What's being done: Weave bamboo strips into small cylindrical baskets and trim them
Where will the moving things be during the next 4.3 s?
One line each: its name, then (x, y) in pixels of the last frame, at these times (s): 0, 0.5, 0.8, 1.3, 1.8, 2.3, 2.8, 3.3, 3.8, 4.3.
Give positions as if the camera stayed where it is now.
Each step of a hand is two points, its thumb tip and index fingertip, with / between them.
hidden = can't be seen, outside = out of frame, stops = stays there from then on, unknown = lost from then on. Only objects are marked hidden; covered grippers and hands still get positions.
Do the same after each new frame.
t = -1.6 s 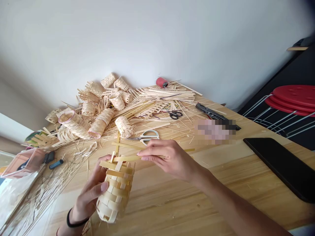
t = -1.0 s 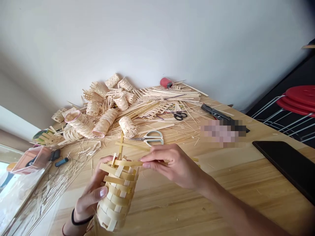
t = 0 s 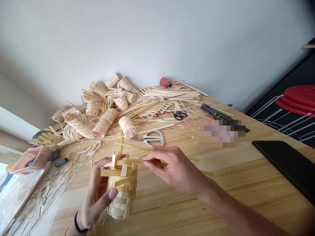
partly woven bamboo basket: (122, 188) (123, 182) (125, 172) (124, 174) (124, 172) (124, 170) (120, 174) (120, 187) (118, 198) (118, 196)
yellow bamboo weaving strip: (139, 161) (138, 160) (137, 160) (136, 162) (136, 163) (135, 164) (136, 162) (133, 166) (136, 176) (138, 171)
left hand: (115, 185)/(111, 160) (117, 177)/(112, 155) (121, 173)/(114, 150) (128, 179)/(122, 158) (125, 178)/(125, 161) (122, 175)/(123, 164) (126, 176)/(120, 159) (120, 191)/(119, 161) (118, 205)/(123, 169) (118, 204)/(123, 168)
right hand: (145, 161)/(143, 165) (142, 161)/(137, 162) (141, 162)/(137, 162) (141, 163)/(136, 164) (140, 165)/(136, 165) (139, 163)/(137, 163) (138, 164)/(135, 161) (143, 162)/(136, 166) (144, 169)/(141, 176) (146, 164)/(143, 172)

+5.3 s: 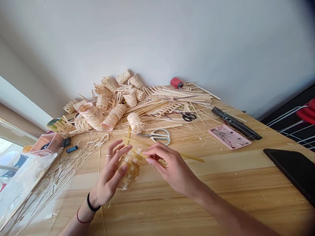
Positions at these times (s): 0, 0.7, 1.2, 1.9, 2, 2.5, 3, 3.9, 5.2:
partly woven bamboo basket: (129, 167) (128, 163) (127, 162) (124, 165) (124, 169) (124, 178) (125, 172) (129, 170) (122, 170)
yellow bamboo weaving strip: (144, 155) (142, 154) (142, 154) (142, 154) (143, 155) (143, 161) (146, 162) (145, 157) (140, 156)
left hand: (124, 161)/(130, 146) (129, 162)/(130, 146) (127, 163)/(129, 147) (119, 157)/(120, 143) (120, 159)/(124, 145) (120, 165)/(129, 151) (119, 158)/(125, 145) (125, 168)/(126, 147) (111, 162)/(117, 141)
right hand: (147, 156)/(142, 157) (146, 158)/(139, 153) (148, 156)/(139, 155) (152, 154)/(142, 154) (154, 153)/(143, 155) (154, 155)/(145, 161) (149, 156)/(150, 160) (149, 155)/(148, 158) (154, 154)/(142, 154)

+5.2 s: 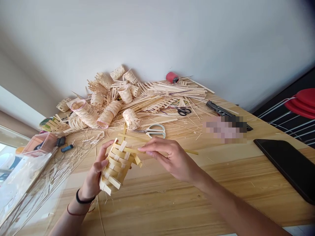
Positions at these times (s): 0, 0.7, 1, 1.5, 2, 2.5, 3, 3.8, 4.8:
partly woven bamboo basket: (117, 167) (118, 178) (118, 179) (123, 177) (128, 171) (127, 167) (130, 176) (129, 188) (128, 181)
yellow bamboo weaving strip: (135, 152) (137, 170) (137, 175) (137, 179) (135, 160) (138, 155) (139, 158) (138, 166) (139, 163)
left hand: (106, 160)/(112, 138) (108, 166)/(126, 146) (109, 167)/(128, 150) (114, 164)/(129, 152) (128, 179)/(127, 148) (125, 168)/(130, 154) (124, 169)/(130, 159) (120, 176)/(128, 162) (120, 168)/(126, 153)
right hand: (148, 150)/(136, 150) (145, 161)/(137, 168) (145, 165)/(137, 175) (143, 166)/(135, 177) (143, 157)/(135, 159) (143, 155)/(140, 153) (146, 151)/(140, 157) (145, 162)/(140, 166) (146, 160)/(143, 162)

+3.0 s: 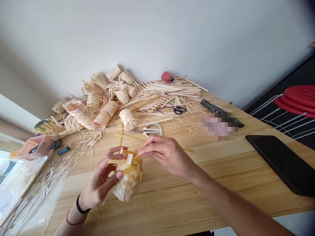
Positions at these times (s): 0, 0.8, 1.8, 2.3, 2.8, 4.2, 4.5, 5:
partly woven bamboo basket: (127, 176) (126, 188) (126, 180) (126, 168) (129, 169) stops
yellow bamboo weaving strip: (136, 158) (135, 166) (136, 163) hidden hidden hidden hidden hidden
left hand: (121, 170)/(127, 159) (117, 176)/(125, 162) (117, 169)/(123, 153) (116, 159)/(117, 147) (131, 206)/(115, 146) (135, 201)/(117, 144) (134, 197)/(121, 150) (134, 195)/(122, 152)
right hand: (143, 151)/(137, 156) (142, 162)/(137, 166) (143, 159)/(139, 162) (135, 193)/(130, 146) (136, 186)/(132, 147) (138, 192)/(131, 142) (137, 189)/(132, 145) (137, 190)/(133, 147)

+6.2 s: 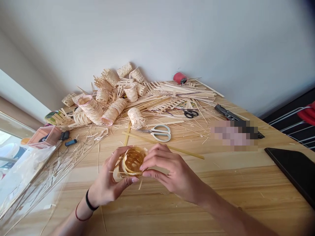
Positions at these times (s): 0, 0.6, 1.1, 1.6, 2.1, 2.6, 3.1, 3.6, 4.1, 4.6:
partly woven bamboo basket: (131, 165) (132, 163) (131, 163) (130, 158) (133, 162) (134, 161) (132, 161) (136, 162) stops
left hand: (137, 177)/(133, 149) (135, 173)/(131, 153) (134, 173)/(129, 161) (136, 167)/(132, 151) (140, 168)/(136, 152) (139, 169)/(133, 146) (136, 171)/(132, 142) (141, 174)/(137, 157) (134, 164)/(139, 158) (137, 167)/(134, 164)
right hand: (141, 173)/(141, 172) (144, 163)/(136, 167) (147, 166)/(133, 170) (146, 167)/(141, 159) (143, 164)/(143, 170) (142, 167)/(143, 171) (146, 161)/(146, 167) (147, 163)/(152, 171) (147, 163)/(145, 165) (145, 164)/(138, 170)

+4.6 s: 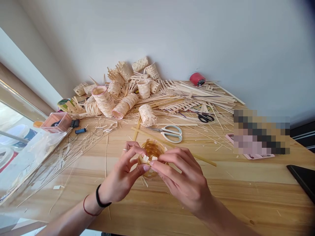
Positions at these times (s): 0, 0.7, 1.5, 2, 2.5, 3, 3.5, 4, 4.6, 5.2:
partly woven bamboo basket: (151, 158) (156, 159) (157, 162) (152, 160) (155, 158) (154, 161) (151, 160) (153, 155) (141, 150) (145, 158)
left hand: (150, 163)/(146, 160) (151, 165)/(149, 164) (152, 168)/(150, 162) (141, 153)/(139, 151) (141, 162)/(136, 136) (152, 177)/(151, 143) (143, 174)/(146, 140) (143, 168)/(143, 137) (129, 160)/(136, 136) (132, 168)/(136, 139)
right hand: (157, 162)/(151, 167) (162, 164)/(157, 169) (160, 164)/(155, 168) (153, 183)/(158, 139) (157, 181)/(159, 138) (153, 183)/(153, 145) (158, 179)/(159, 137) (157, 174)/(161, 136) (147, 168)/(148, 131) (146, 187)/(153, 133)

